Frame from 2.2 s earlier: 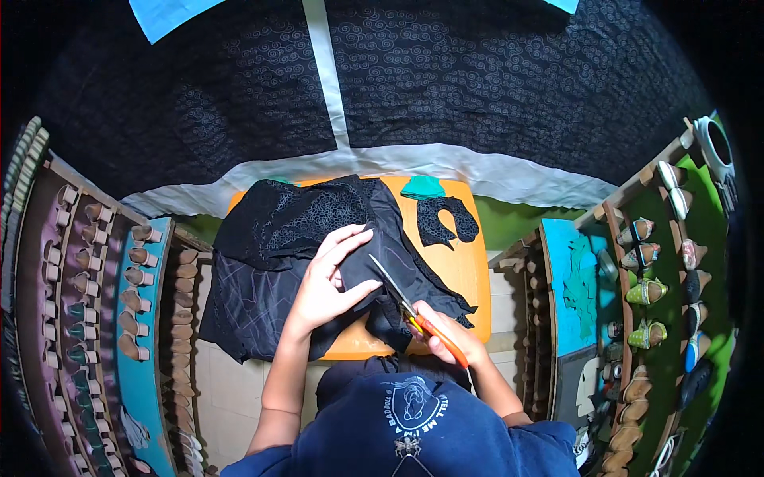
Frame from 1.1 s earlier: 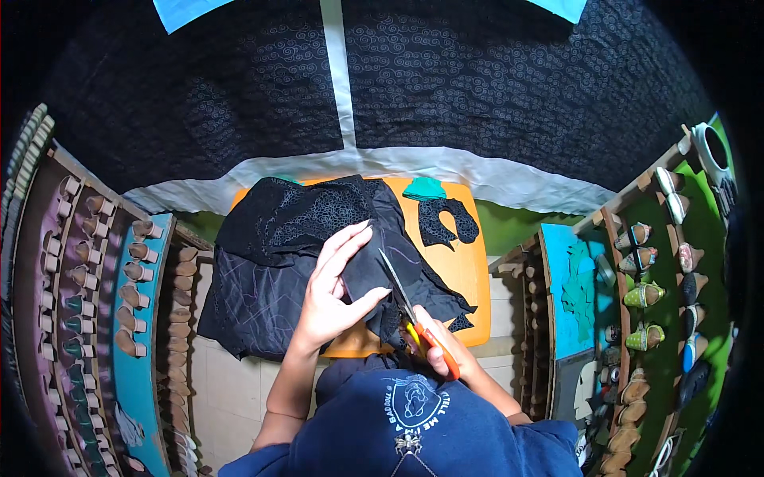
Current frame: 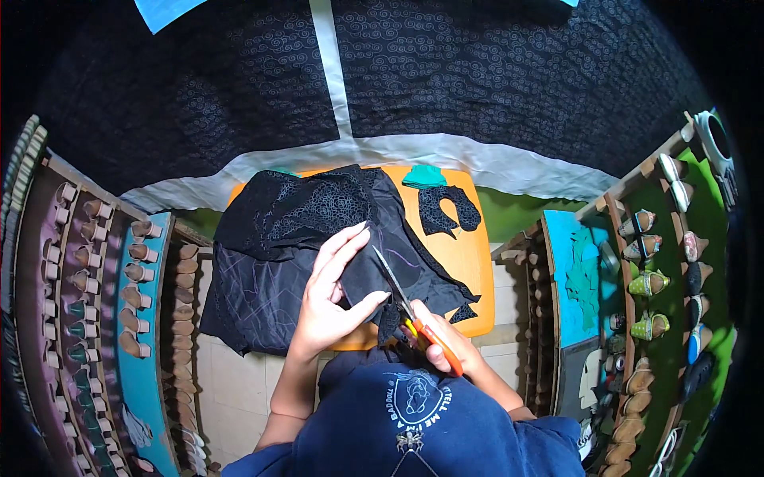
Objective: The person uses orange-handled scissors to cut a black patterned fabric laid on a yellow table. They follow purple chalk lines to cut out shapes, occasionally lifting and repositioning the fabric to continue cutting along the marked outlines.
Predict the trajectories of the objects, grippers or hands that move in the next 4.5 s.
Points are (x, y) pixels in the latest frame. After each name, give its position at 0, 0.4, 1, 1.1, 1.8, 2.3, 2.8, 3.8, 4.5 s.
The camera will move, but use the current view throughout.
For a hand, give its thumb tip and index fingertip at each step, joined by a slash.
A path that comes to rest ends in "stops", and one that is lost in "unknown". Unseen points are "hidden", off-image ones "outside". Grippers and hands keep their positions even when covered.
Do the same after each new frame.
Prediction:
U-shaped black patterned fabric cutout: (364, 273) (365, 275) (367, 277) (368, 277) (364, 278) (389, 259) (395, 258) (398, 253) (401, 256)

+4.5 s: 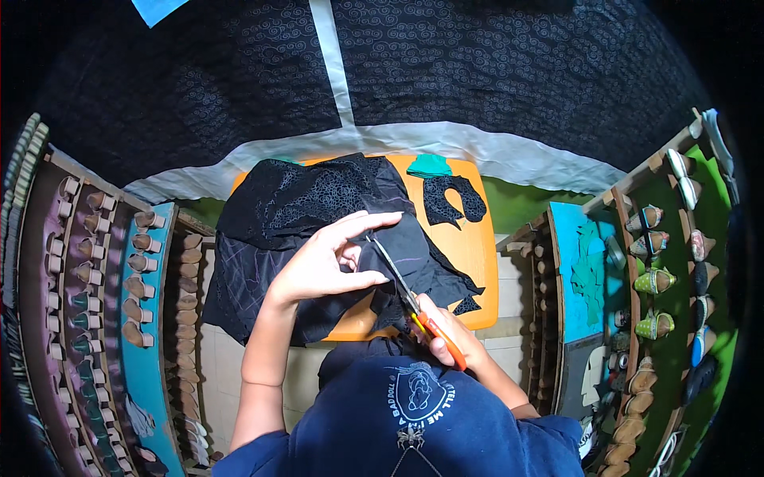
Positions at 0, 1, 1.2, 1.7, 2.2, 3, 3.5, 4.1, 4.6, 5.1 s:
orange and yellow handled scissors: (413, 303) (412, 306) (414, 306) (415, 303) (415, 303) (431, 311) (428, 286) (427, 273) stops
U-shaped black patterned fabric cutout: (400, 244) (396, 237) (397, 240) (401, 244) (403, 245) (370, 247) (361, 240) (379, 263) (382, 266) (371, 265)
left hand: (379, 283)/(392, 222) (384, 295)/(395, 227) (385, 292)/(400, 229) (390, 295)/(407, 234) (389, 294)/(409, 233) (352, 264)/(347, 254) (346, 249)/(340, 228) (352, 257)/(340, 238) (354, 253)/(350, 252) (359, 258)/(365, 251)
right hand: (430, 343)/(419, 317) (427, 344)/(418, 321) (424, 341)/(417, 318) (424, 338)/(417, 315) (420, 332)/(418, 315) (429, 325)/(448, 327) (422, 296)/(445, 294) (427, 291)/(443, 280) (423, 292)/(437, 284) (385, 264)/(398, 252)

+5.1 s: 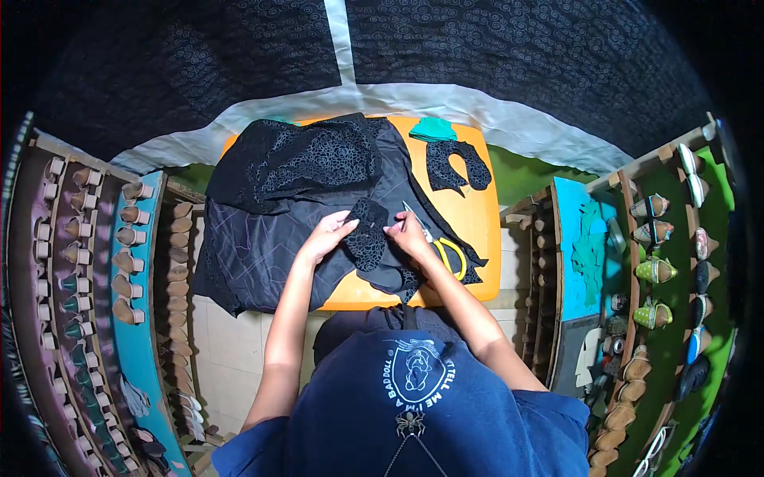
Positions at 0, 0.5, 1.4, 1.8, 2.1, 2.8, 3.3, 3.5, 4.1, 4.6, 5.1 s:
U-shaped black patterned fabric cutout: (368, 230) (370, 237) (457, 176) (441, 162) (449, 156) (449, 156) (449, 156) (449, 156) (449, 156) hidden hidden
U-shaped black patterned fabric cutout: (386, 279) (386, 279) (386, 279) (386, 279) (397, 278) (400, 257) (437, 256) (460, 253) (490, 214) (454, 159) (445, 155)
left hand: (356, 223)/(362, 215) (369, 244)/(382, 233) (433, 180)/(437, 173) (417, 202)/(414, 187) (392, 287)/(391, 262) (393, 244)/(405, 243) (408, 248)/(400, 218) (423, 262)/(439, 227) (450, 221)/(450, 211) (432, 162)/(429, 152) (424, 160)/(413, 146)
right hand: (383, 230)/(396, 218) (387, 231)/(383, 223) (474, 176)/(472, 176) (463, 182)/(471, 173) (407, 289)/(408, 264) (415, 251)/(419, 227) (443, 265)/(432, 234) (471, 269)/(451, 231) (495, 215)/(486, 187) (475, 167)/(469, 160) (464, 167)/(461, 154)

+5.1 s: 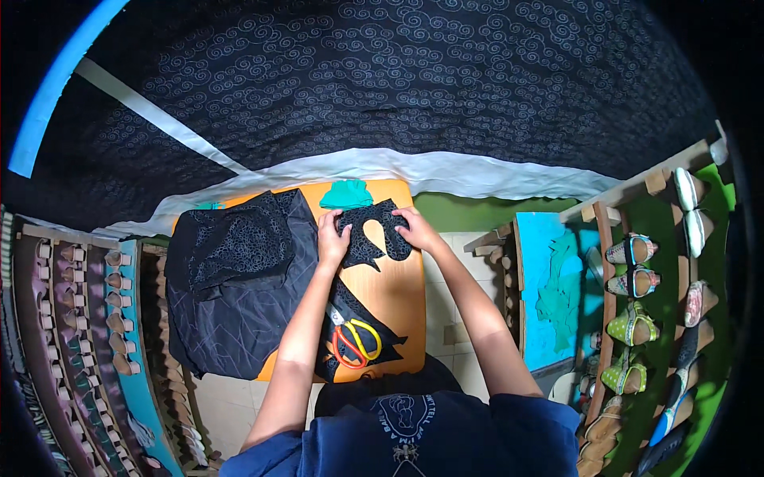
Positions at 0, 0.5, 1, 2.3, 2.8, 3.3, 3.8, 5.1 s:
orange and yellow handled scissors: (340, 323) (340, 323) (340, 323) (341, 316) (348, 332) (350, 349) (320, 372) (262, 396)
large black fabric with chalk lines: (247, 285) (247, 285) (247, 285) (254, 291) (255, 287) (257, 287) (248, 296) (237, 305)
left hand: (350, 226)/(337, 212) (361, 234)/(339, 228) (356, 235)/(348, 227) (340, 359)/(306, 321) (326, 335)/(321, 320) (335, 294)/(304, 286) (267, 365)/(253, 367) (237, 399)/(235, 390)
right hand: (396, 227)/(392, 212) (392, 233)/(410, 217) (389, 233)/(398, 229) (355, 335)/(363, 307) (372, 354)/(360, 328) (378, 373)/(364, 347) (341, 373)/(338, 367) (270, 393)/(288, 388)

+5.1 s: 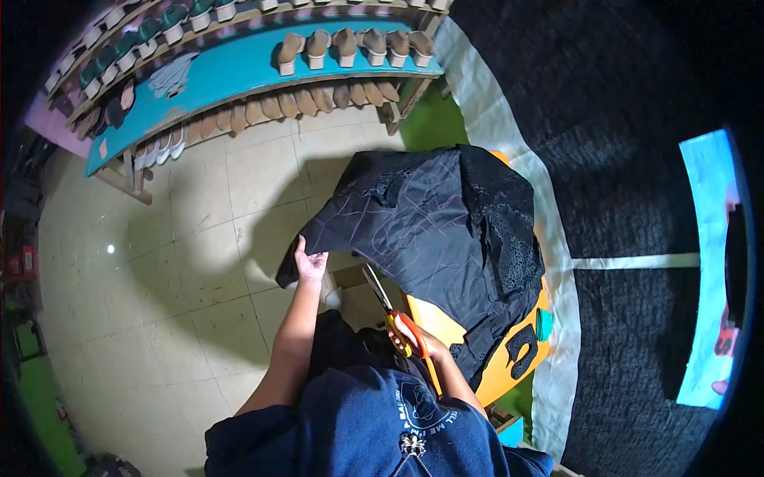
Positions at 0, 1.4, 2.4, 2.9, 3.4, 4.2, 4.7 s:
orange and yellow handled scissors: (392, 312) (372, 285) (374, 282) (360, 287) (342, 281) (344, 289) (345, 289)
large black fabric with chalk lines: (438, 235) (425, 224) (422, 221) (427, 221) (427, 219) (433, 218) (437, 218)
left hand: (301, 235)/(310, 229) (265, 202)/(280, 186) (244, 206)/(260, 187) (249, 210)/(265, 189) (259, 210)/(274, 190) (261, 222)/(274, 201) (229, 246)/(233, 227)
right hand: (397, 319)/(387, 325) (381, 288)/(374, 304) (392, 293)/(372, 292) (376, 295)/(353, 303) (358, 286)/(333, 303) (355, 294)/(337, 313) (356, 293)/(344, 318)

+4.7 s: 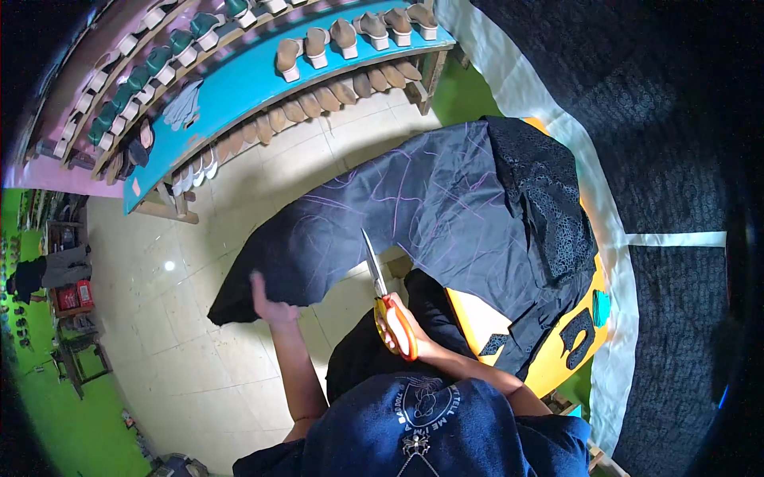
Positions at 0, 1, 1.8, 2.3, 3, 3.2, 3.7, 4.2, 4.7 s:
orange and yellow handled scissors: (382, 291) (385, 285) (393, 270) (413, 250) (423, 245) (423, 252) (405, 244) (404, 242) (403, 237)
left hand: (255, 268)/(259, 248) (274, 284)/(262, 264) (278, 287)/(265, 266) stops
right hand: (393, 294)/(383, 320) (389, 291)/(377, 304) (395, 279)/(389, 286) (429, 248)/(419, 263) (441, 250)/(432, 262) (440, 250)/(427, 265) (423, 250)/(414, 258) (418, 236)/(411, 251) (415, 228)/(409, 246)

